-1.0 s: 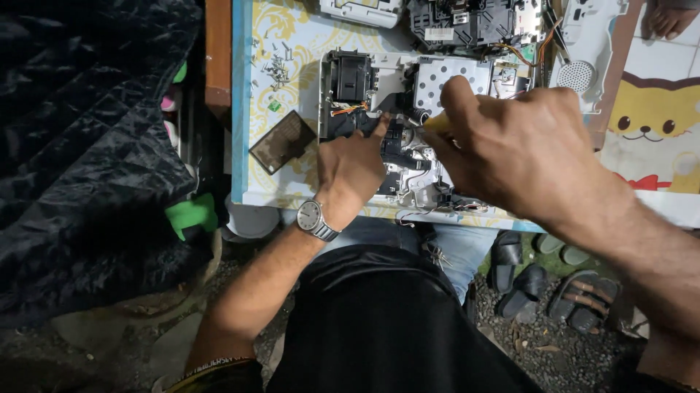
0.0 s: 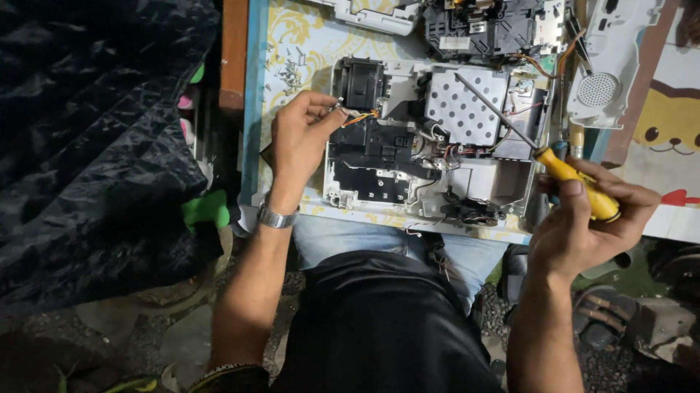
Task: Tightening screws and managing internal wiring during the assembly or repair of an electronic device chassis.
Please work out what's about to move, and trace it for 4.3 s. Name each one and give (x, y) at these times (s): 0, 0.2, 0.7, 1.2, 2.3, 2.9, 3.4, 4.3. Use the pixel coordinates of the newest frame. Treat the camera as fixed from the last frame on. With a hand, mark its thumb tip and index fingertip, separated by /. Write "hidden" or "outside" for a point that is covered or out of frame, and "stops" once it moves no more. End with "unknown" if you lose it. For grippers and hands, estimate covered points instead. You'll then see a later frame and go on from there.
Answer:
yellow-handled screwdriver: (545, 158) (557, 154) (556, 146) (540, 149) (525, 138) (519, 145) (521, 160) (507, 147)
left hand: (345, 112)/(337, 106) (343, 113)/(338, 106) (341, 109)/(333, 101) (353, 133)/(331, 114) (237, 103)/(242, 111) (251, 102)/(257, 106) (358, 119)/(351, 109) (357, 114)/(364, 114)
right hand: (580, 182)/(609, 194) (585, 185)/(613, 197) (558, 178)/(577, 191) (553, 175)/(578, 182) (536, 167)/(569, 164) (539, 177)/(566, 178) (594, 161)/(625, 156) (579, 156)/(611, 154)

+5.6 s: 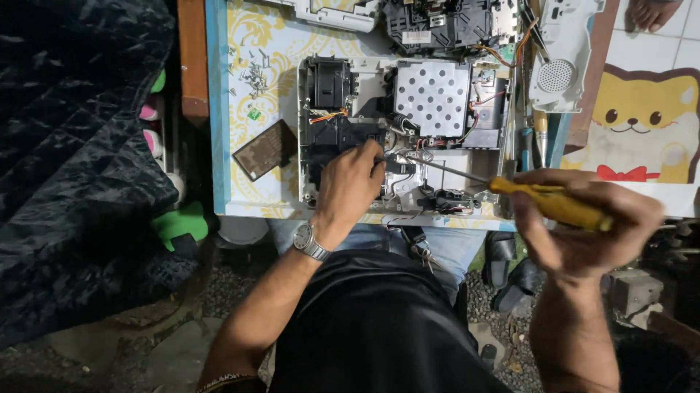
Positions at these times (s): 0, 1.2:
yellow-handled screwdriver: (503, 186) (404, 171)
right hand: (530, 193)/(588, 196) (419, 176)/(434, 177)

